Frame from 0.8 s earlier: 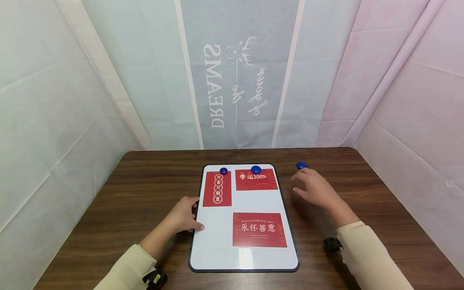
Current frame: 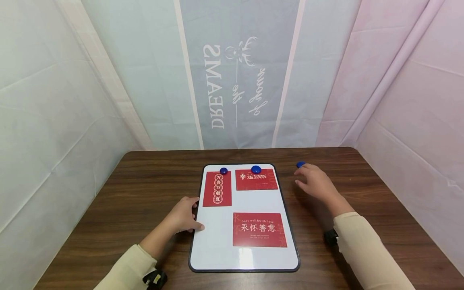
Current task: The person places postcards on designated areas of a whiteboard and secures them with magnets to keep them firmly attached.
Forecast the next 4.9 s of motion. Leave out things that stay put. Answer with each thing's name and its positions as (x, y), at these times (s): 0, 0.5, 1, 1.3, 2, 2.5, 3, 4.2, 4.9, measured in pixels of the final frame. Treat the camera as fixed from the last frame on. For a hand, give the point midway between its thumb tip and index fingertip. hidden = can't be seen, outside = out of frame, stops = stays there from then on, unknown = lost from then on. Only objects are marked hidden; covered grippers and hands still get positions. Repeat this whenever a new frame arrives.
round blue magnet: (301, 164) (301, 164) (302, 166) (302, 165) (298, 165) (298, 166) (298, 166) (297, 176) (296, 182)
right hand: (301, 179) (302, 173) (304, 168) (305, 165) (304, 166) (302, 167) (300, 167) (298, 178) (295, 185)

